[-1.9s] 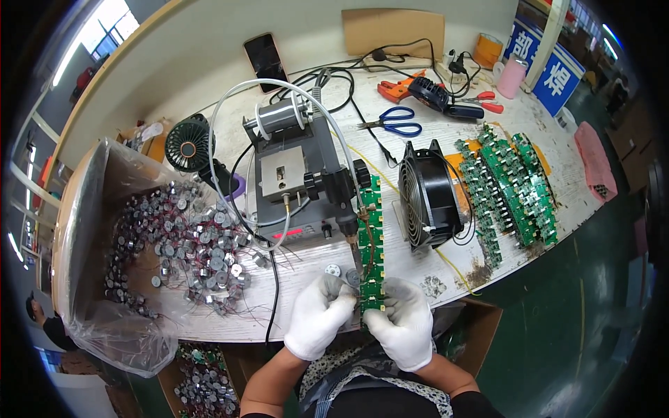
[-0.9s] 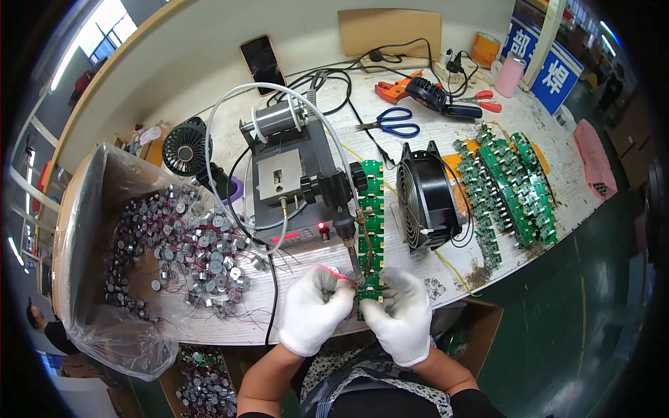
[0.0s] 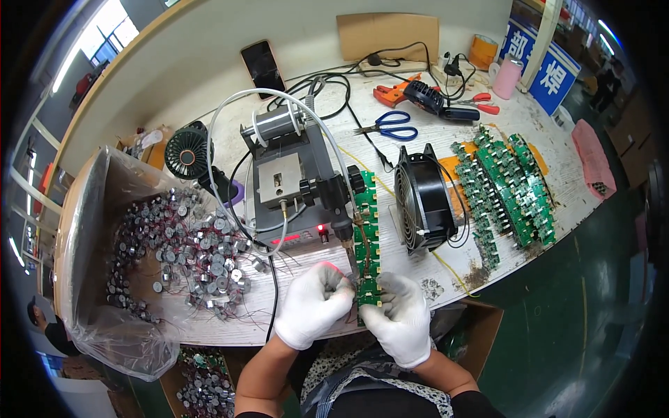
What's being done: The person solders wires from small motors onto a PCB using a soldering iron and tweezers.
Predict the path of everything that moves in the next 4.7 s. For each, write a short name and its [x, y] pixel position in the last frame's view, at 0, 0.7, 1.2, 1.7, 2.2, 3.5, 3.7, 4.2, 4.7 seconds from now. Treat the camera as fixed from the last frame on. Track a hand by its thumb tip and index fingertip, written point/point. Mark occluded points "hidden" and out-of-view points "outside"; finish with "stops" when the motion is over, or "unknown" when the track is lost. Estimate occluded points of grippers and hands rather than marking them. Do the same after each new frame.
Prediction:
long green PCB strip: [367, 249] [368, 251] [366, 256] [367, 252] [366, 261] [363, 268] stops
left hand: [348, 290]/[343, 287] [350, 290]/[343, 291] [350, 292]/[345, 292] [351, 290]/[345, 289] [353, 295]/[344, 297] [342, 345]/[350, 336] [350, 359]/[359, 349] [335, 360]/[344, 355] [327, 351]/[334, 342]
right hand: [363, 306]/[374, 281] [361, 310]/[374, 283] [366, 313]/[379, 278] [367, 311]/[380, 277] [368, 310]/[380, 279] [364, 320]/[363, 305] [364, 328]/[364, 307] [372, 329]/[366, 313] [371, 320]/[368, 312]

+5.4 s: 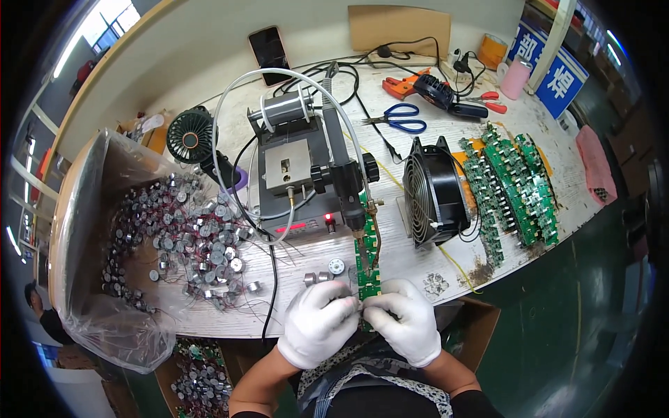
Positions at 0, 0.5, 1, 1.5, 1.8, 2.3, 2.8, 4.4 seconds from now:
left hand: [354, 310]/[355, 301] [350, 300]/[348, 292] [354, 299]/[348, 293] [353, 296]/[346, 290] [351, 292]/[347, 289] [352, 290]/[347, 288] [355, 290]/[350, 287] [355, 283]/[349, 279]
right hand: [372, 312]/[372, 303] [377, 312]/[376, 287] [375, 312]/[372, 291] [375, 309]/[373, 287] [373, 312]/[371, 289] [371, 313]/[369, 293] [371, 315]/[381, 290] [372, 307]/[381, 284]

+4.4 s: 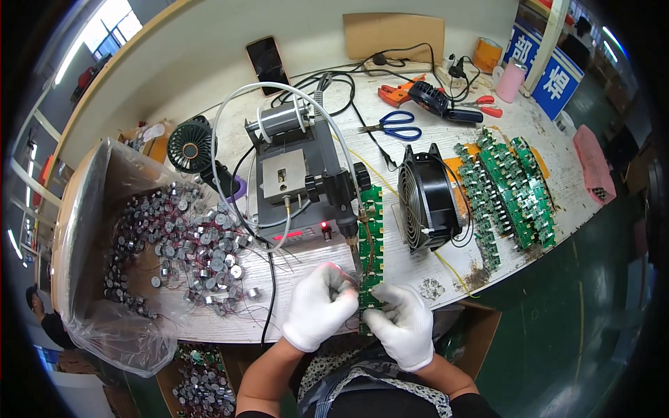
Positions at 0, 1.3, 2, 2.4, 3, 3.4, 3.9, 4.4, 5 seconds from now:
long green PCB strip: [371, 261] [366, 271] [377, 272] [369, 268] [354, 273] [354, 277] [362, 280] [363, 289] [363, 282]
small silver motor with wires: [253, 293] [253, 293] [253, 293] hidden hidden hidden hidden hidden [308, 299]
left hand: [350, 289]/[345, 285] [346, 295]/[341, 293] [363, 289]/[355, 289] [274, 289]/[266, 288] [260, 286]/[248, 280] [305, 315]/[306, 308] [345, 341]/[353, 336] [302, 314]/[307, 311] [355, 323]/[357, 314]
right hand: [367, 313]/[376, 290] [369, 318]/[373, 294] [382, 308]/[385, 285] [382, 309]/[379, 295] [362, 315]/[357, 302] [360, 321]/[357, 311] [367, 323]/[365, 314] stops

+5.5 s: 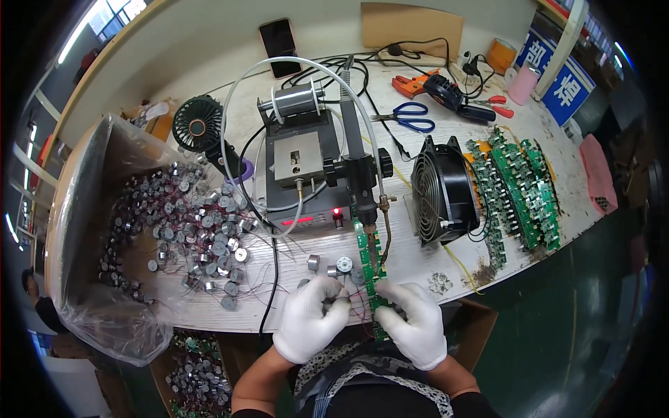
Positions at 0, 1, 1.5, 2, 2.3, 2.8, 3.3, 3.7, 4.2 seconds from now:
long green PCB strip: [372, 278] [376, 280] [379, 270] [382, 264] [382, 264] [379, 268] [380, 268] [381, 268] [377, 279]
left hand: [343, 300]/[339, 295] [359, 292]/[355, 291] [361, 278]/[357, 282] [363, 273]/[355, 279] [362, 275]/[355, 278] [362, 278]/[354, 281] [362, 278]/[354, 282] [364, 277]/[355, 282] [360, 282]/[353, 287]
right hand: [380, 311]/[382, 286] [376, 325]/[384, 304] [377, 316]/[386, 298] [379, 311]/[390, 293] [378, 311]/[389, 292] [377, 312]/[387, 296] [378, 315]/[388, 297] [377, 316]/[390, 298] [381, 320]/[386, 301]

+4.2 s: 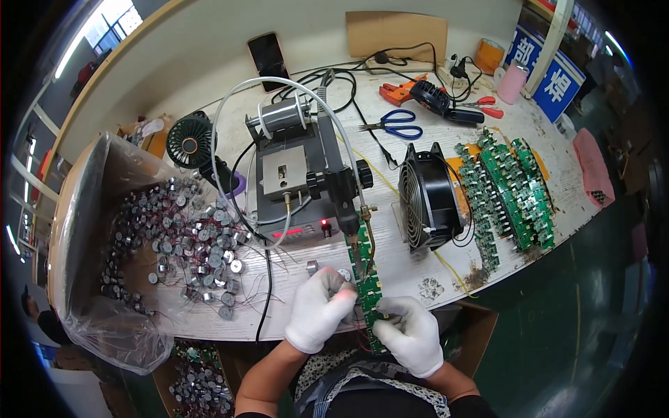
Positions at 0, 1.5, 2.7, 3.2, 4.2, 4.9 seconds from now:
small silver motor with wires: hidden hidden [276, 291] [285, 288] [290, 288] [297, 314]
left hand: [350, 290]/[344, 295] [271, 267]/[270, 260] [276, 298]/[272, 290] [296, 301]/[282, 275] [283, 302]/[285, 288] [324, 325]/[284, 277]
right hand: [373, 326]/[378, 308] [372, 319]/[381, 284] [371, 321]/[375, 295] [369, 323]/[366, 311] stops

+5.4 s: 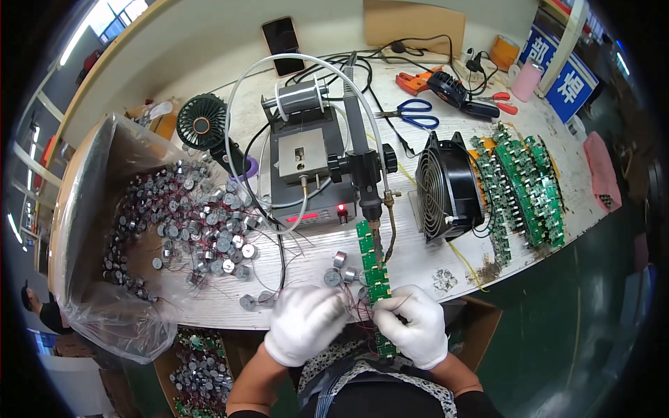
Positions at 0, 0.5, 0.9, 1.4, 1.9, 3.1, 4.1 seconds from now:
long green PCB strip: [377, 287] [375, 286] [383, 286] [379, 285] [382, 289] [390, 272] [386, 276]
left hand: [342, 316]/[346, 298] [355, 309]/[357, 305] [356, 305]/[351, 297] [356, 299]/[348, 298] [361, 289]/[356, 287] [370, 270]/[365, 272] [367, 273]/[361, 273]
right hand: [379, 315]/[380, 306] [377, 313]/[379, 306] [384, 312]/[383, 294] [382, 314]/[380, 293] [381, 321]/[385, 302] [385, 304]/[392, 287] [382, 306]/[387, 287]

